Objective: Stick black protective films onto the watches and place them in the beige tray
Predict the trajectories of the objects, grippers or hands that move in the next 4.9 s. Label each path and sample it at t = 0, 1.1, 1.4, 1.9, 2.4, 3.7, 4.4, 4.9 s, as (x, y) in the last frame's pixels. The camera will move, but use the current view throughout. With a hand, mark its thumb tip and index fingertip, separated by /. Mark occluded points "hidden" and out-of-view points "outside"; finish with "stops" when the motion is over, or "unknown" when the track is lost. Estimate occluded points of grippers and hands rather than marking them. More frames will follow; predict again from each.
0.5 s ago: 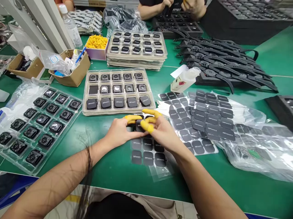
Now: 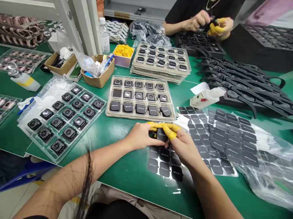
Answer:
black square smartwatch body: (162, 135) (116, 90) stops
black square smartwatch body: (128, 94) (136, 98) (157, 133) (160, 133) (166, 147) (162, 133) (159, 126) (159, 125)
clear sheet of black films: (165, 161) (164, 158) (168, 162) (170, 164) (174, 170) (164, 160) (162, 146) (169, 148)
small white wiping cloth: (184, 122) (184, 122) (184, 122) (184, 122) (184, 122) (167, 132) hidden hidden
black protective film: (162, 134) (116, 90) stops
left hand: (166, 145)/(165, 130) (161, 136)/(159, 128) (166, 145)/(161, 121) (164, 143)/(161, 127) (168, 159)/(171, 142) (167, 144)/(164, 128) (165, 134)/(156, 129) (169, 136)/(159, 120)
right hand: (161, 131)/(159, 129) (135, 97)/(139, 97) (163, 131)/(161, 126) (165, 134)/(160, 133) (190, 142)/(193, 139) (172, 129)/(171, 131) (186, 130)/(186, 123) (197, 128)/(192, 129)

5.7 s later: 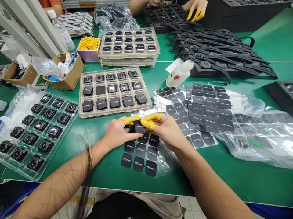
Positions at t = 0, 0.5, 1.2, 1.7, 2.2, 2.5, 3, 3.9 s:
right hand: (141, 123)/(143, 121) (141, 124)/(144, 121) (142, 123)/(145, 112) (145, 122)/(146, 121) (142, 124)/(143, 120) stops

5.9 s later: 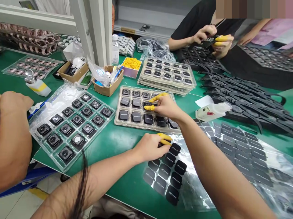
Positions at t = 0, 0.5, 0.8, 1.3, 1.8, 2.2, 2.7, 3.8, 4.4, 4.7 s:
black square smartwatch body: (148, 106) (173, 146) (173, 144) (176, 152) (174, 144) (170, 143) (171, 144) (171, 143) (172, 143) (175, 144)
clear sheet of black films: (165, 171) (173, 173) (177, 171) (177, 177) (173, 171) (170, 170) (169, 171) (169, 169) (170, 170) (174, 167)
small white wiping cloth: hidden hidden hidden (210, 131) (198, 130) (182, 142) (217, 127) (178, 137) (177, 135) hidden
left hand: (169, 147)/(173, 143) (179, 159)/(172, 134) (176, 152)/(173, 137) (178, 163)/(177, 146) (179, 155)/(171, 138) (174, 152)/(171, 138) (175, 153)/(170, 139) (174, 153)/(172, 139) (176, 154)/(172, 138) (176, 152)/(174, 137)
right hand: (145, 108)/(150, 105) (176, 144)/(173, 137) (176, 142)/(174, 141) (208, 143)/(208, 137) (206, 129)/(202, 127) (181, 147)/(177, 145) (223, 133)/(219, 128) (183, 139)/(181, 139) (182, 138)/(180, 137) (195, 143)/(195, 135)

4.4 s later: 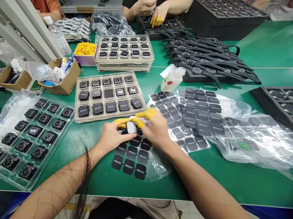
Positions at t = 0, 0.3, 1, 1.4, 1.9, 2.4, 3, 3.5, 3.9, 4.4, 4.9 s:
black square smartwatch body: (131, 127) (131, 128) (129, 125) (130, 125) (132, 129) (132, 129) (132, 129) (133, 130) (135, 131) (108, 93) (108, 93)
black square smartwatch body: (120, 92) (120, 92) (120, 92) (120, 92) (120, 92) (120, 92) (120, 92) (120, 92) (120, 92) (119, 94) (127, 101)
clear sheet of black films: (132, 153) (133, 149) (137, 147) (137, 151) (137, 154) stops
black protective film: hidden hidden (138, 123) (160, 123) (133, 129) (133, 129) (133, 129) (133, 130) (135, 130) (108, 92) (108, 92)
right hand: (136, 120)/(136, 119) (147, 122)/(147, 114) (141, 121)/(140, 119) (161, 119)/(161, 114) (134, 127)/(136, 124) (134, 126)/(136, 124) (134, 126)/(135, 124) (135, 121)/(135, 120) (131, 130)/(132, 124) (112, 88)/(116, 86) (123, 104)/(127, 101)

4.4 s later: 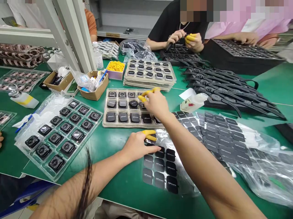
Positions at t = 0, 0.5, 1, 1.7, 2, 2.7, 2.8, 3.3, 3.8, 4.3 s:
black square smartwatch body: (143, 105) (155, 113) (154, 139) (155, 138) (156, 140) (161, 155) (162, 162) (156, 140) stops
clear sheet of black films: (159, 165) (160, 165) (162, 165) (163, 167) (162, 167) (163, 180) (160, 189) (163, 166) (161, 167) (165, 164)
small white wiping cloth: hidden hidden hidden hidden hidden (193, 137) (190, 135) (181, 130) (156, 138) (197, 129)
left hand: (161, 149)/(155, 135) (160, 148)/(156, 133) (157, 147)/(155, 132) (157, 147)/(156, 132) (161, 149)/(155, 133) (166, 168)/(165, 150) (165, 176)/(168, 156) (164, 151)/(157, 134) (161, 151)/(157, 135) (162, 153)/(157, 137)
right hand: (139, 100)/(142, 98) (153, 116)/(155, 113) (156, 137)/(155, 137) (158, 139)/(156, 132) (160, 138)/(158, 135) (192, 134)/(190, 135) (172, 137)/(172, 136) (179, 137)/(178, 136) (160, 139)/(158, 138) (172, 139)/(167, 130)

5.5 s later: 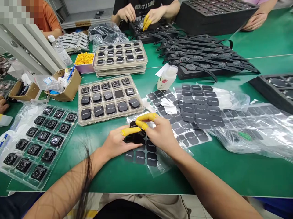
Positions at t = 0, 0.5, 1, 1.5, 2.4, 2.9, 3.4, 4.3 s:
black square smartwatch body: (136, 135) (137, 135) (140, 143) (141, 143) (132, 128) (131, 128) (131, 127) (133, 128)
clear sheet of black films: (141, 149) (145, 145) (147, 142) (151, 143) (141, 139) (141, 139) (141, 138) (142, 142)
black protective film: hidden hidden (136, 121) (137, 122) (131, 128) stops
left hand: (141, 145)/(141, 130) (141, 144)/(140, 130) (143, 151)/(143, 136) (145, 154)/(143, 135) (137, 137)/(132, 121) (137, 136)/(131, 121) (137, 135)/(131, 121) (137, 139)/(134, 126)
right hand: (140, 123)/(138, 122) (141, 122)/(139, 113) (142, 119)/(141, 119) (144, 117)/(142, 119) (131, 127)/(135, 123) (132, 126)/(135, 124) (134, 124)/(136, 120) (128, 129)/(132, 117)

